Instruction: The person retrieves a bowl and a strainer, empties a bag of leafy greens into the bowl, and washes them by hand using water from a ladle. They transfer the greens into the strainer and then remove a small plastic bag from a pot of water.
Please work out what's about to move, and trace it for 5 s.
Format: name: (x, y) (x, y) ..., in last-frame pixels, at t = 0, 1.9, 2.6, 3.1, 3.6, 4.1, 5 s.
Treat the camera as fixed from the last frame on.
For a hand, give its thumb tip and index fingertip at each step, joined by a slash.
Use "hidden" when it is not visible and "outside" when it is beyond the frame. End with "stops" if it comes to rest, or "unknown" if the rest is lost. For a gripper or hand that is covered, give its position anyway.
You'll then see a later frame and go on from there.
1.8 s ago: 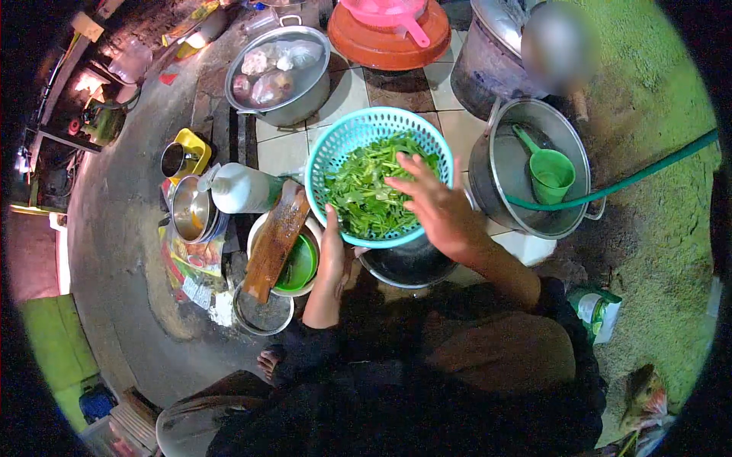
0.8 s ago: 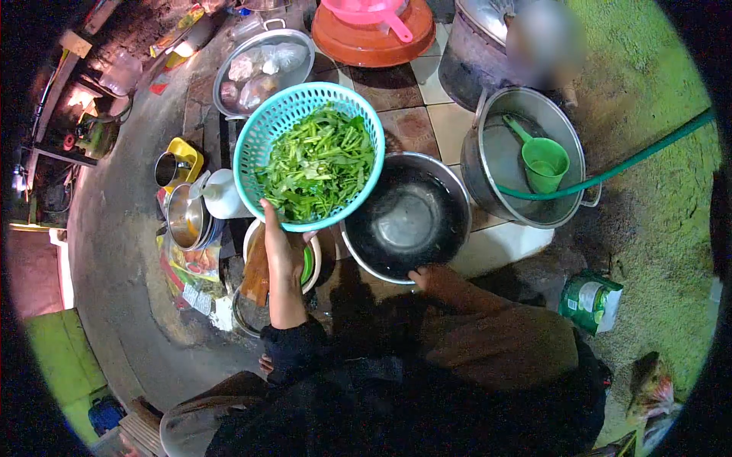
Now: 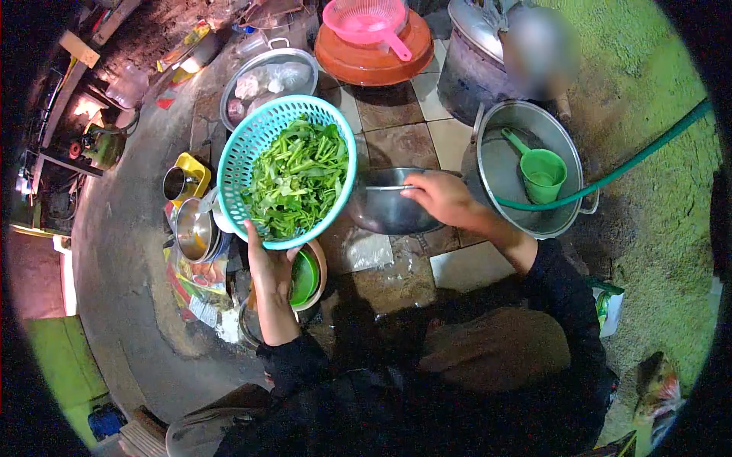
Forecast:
turquoise plastic strainer: (287, 171) (313, 178) (316, 173) (315, 174) (308, 172) (318, 168) (414, 214)
dark metal bowl: (400, 202) (417, 229) (417, 229) (419, 229) (416, 257) (406, 232) (387, 213)
chopped leafy greens: (295, 179) (319, 185) (324, 182) (311, 183) (305, 183) (314, 176) hidden
left hand: (245, 221)/(272, 211) (269, 217)/(290, 210) (268, 213)/(293, 208) (269, 213)/(294, 208) (267, 214)/(292, 208) (270, 210)/(293, 207) (395, 263)/(392, 211)
right hand: (408, 196)/(410, 190) (505, 196)/(506, 205) (423, 237)/(427, 211) (433, 292)/(425, 275) (472, 278)/(466, 273) (429, 288)/(419, 272) (543, 182)/(541, 170)

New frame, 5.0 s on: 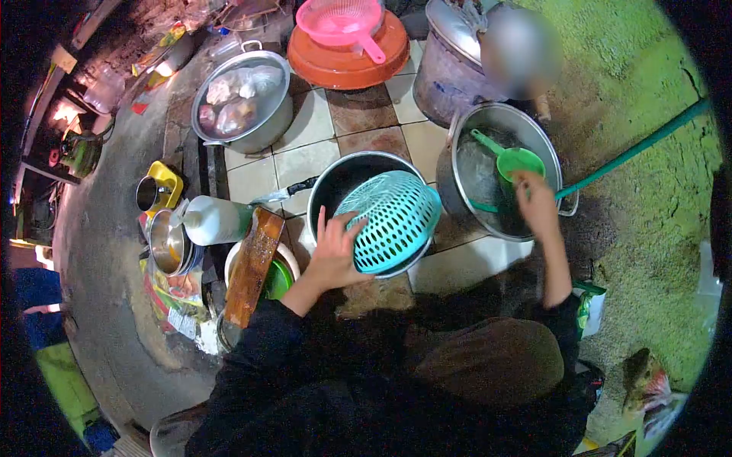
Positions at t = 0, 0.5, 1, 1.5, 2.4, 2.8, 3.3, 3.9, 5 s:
turquoise plastic strainer: (389, 222) (373, 219) (330, 186) (376, 214) (399, 227) (352, 198) (276, 184) (257, 188) (277, 191)
green plastic water ladle: (519, 167) (511, 173) (488, 189) (489, 185) (447, 144) (519, 159) (489, 194) (484, 178) (498, 195)
left hand: (371, 272)/(366, 220) (365, 278)/(385, 242) (276, 223)/(284, 204) (353, 253)/(325, 203) (387, 274)/(384, 214) (346, 247)/(311, 193) (244, 237)/(211, 198) (220, 237)/(200, 214) (236, 232)/(223, 211)
right hand: (521, 186)/(520, 174) (528, 162)/(531, 152) (507, 197)/(509, 174) (518, 209)/(527, 178) (475, 187)/(454, 153) (530, 205)/(522, 167) (504, 201)/(496, 173) (510, 197)/(517, 165) (522, 206)/(531, 172)

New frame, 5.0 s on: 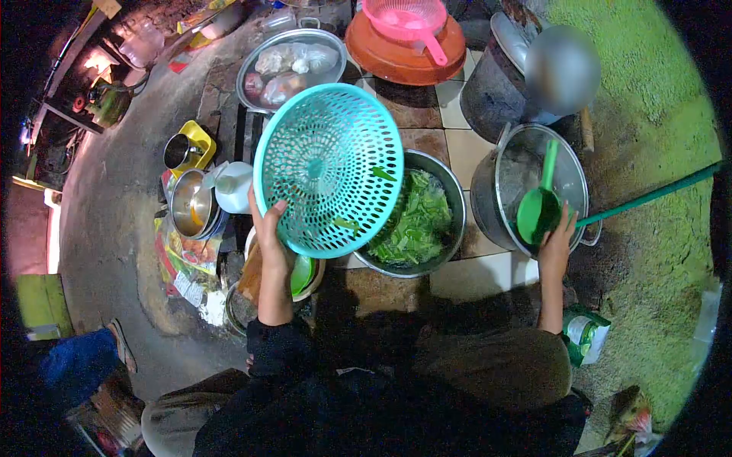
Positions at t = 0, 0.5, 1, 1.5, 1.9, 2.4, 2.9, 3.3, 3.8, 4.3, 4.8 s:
turquoise plastic strainer: (328, 170) (395, 187) (353, 169) (318, 158) (318, 162) (311, 162) (310, 165) (314, 168) (323, 180) (393, 208) (345, 182)
green plastic water ladle: (539, 214) (550, 182) stops
chopped leafy greens: (412, 221) (412, 221) (412, 221) (404, 219) (409, 231) (407, 229) (407, 234) (410, 230) (413, 231) (387, 207) (347, 187)
left hand: (279, 205)/(264, 181) (368, 238)/(326, 183) (340, 211)/(290, 176) (290, 204)/(252, 176) (283, 210)/(252, 185) (266, 212)/(251, 191) (264, 213)/(251, 192) (275, 206)/(252, 184) (299, 208)/(262, 179) (328, 217)/(348, 205) (277, 205)/(300, 188)
right hand: (553, 229)/(568, 198) (398, 234)/(408, 201) (420, 212)/(412, 206) (415, 234)/(407, 212) (431, 237)/(434, 218) (411, 248)/(406, 225) (424, 245)/(414, 227) (408, 265)/(395, 232) (448, 222)/(444, 195) (399, 229)/(392, 193) (434, 203)/(430, 193)

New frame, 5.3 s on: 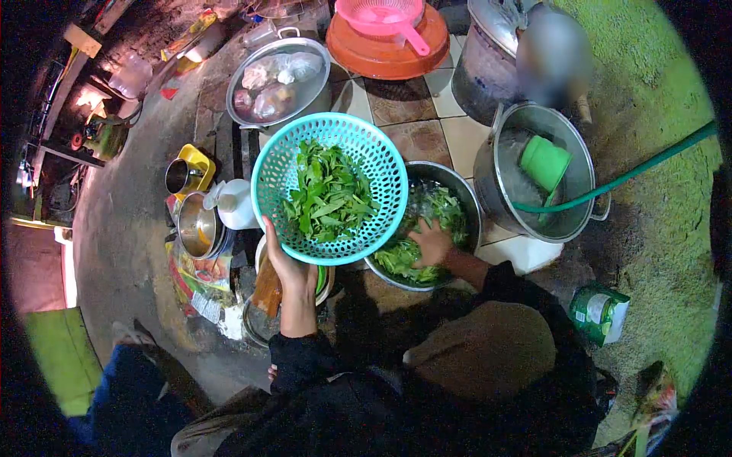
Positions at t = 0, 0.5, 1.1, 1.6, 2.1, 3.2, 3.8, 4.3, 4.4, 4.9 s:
turquoise plastic strainer: (329, 189) (334, 196) (363, 206) (333, 193) (332, 194) (345, 192) (335, 192) (335, 192) (336, 193) (372, 203)
chopped leafy greens: (328, 192) (328, 200) (355, 215) (327, 202) (326, 203) (341, 201) (330, 200) (331, 200) (331, 201) (358, 220)
left hand: (264, 219)/(286, 198) (277, 218)/(292, 202) (300, 227)/(320, 209) (266, 224)/(289, 203) (265, 225)/(288, 203) (277, 221)/(301, 200) (265, 222)/(290, 201) (267, 221)/(288, 201) (268, 221)/(291, 202) (303, 222)/(324, 204)
right hand: (416, 268)/(411, 233) (451, 209)/(449, 185) (425, 192)/(423, 184) (404, 244)/(411, 234) (417, 252)/(417, 241) (443, 214)/(438, 202) (389, 227)/(382, 221) (422, 268)/(421, 261) (425, 251)/(426, 245) (372, 202)/(373, 178)

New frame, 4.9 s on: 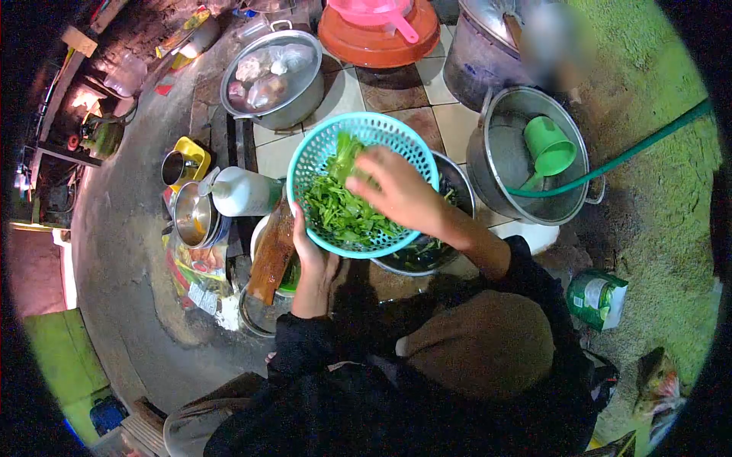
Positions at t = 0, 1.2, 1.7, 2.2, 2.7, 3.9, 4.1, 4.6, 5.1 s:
turquoise plastic strainer: (363, 185) (342, 179) (337, 178) (332, 178) (348, 185) (334, 178) (331, 177) (354, 181) (322, 162)
chopped leafy greens: (349, 200) (344, 184) (339, 184) (334, 185) (348, 194) (336, 186) (334, 184) (346, 194) (327, 172)
left hand: (295, 205)/(316, 187) (272, 204)/(298, 185) unknown
right hand: (361, 181)/(362, 157) (443, 168)/(433, 154) (403, 232)/(408, 237) (413, 261)/(421, 255) (382, 161)/(382, 154) (400, 266)/(405, 260) (427, 222)/(431, 222) (356, 200)/(362, 161) (435, 177)/(428, 185)

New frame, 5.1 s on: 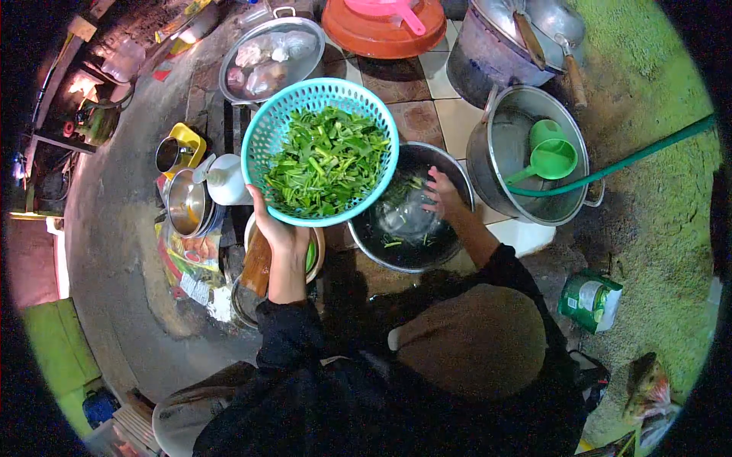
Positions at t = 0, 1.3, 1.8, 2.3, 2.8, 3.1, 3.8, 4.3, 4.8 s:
turquoise plastic strainer: (320, 152) (346, 167) (338, 165) (335, 165) (353, 173) (345, 172) (338, 166) (349, 170) (360, 174)
chopped leafy greens: (325, 162) (333, 181) (341, 175) (338, 174) (342, 186) (345, 181) (341, 175) (351, 179) (361, 183)
left hand: (249, 187)/(275, 163) (277, 191)/(304, 170) (270, 192)/(298, 170) (267, 193)/(292, 172) (286, 193)/(311, 173) (281, 193)/(303, 175) (275, 192)/(295, 172) unknown
right hand: (434, 171)/(427, 179) (342, 185)/(342, 164) (408, 217)/(411, 221) (394, 231)/(402, 243) (376, 176)/(357, 160) (446, 190)/(440, 180) (442, 262)/(440, 260) (461, 188)/(451, 184) (449, 237)/(444, 226)

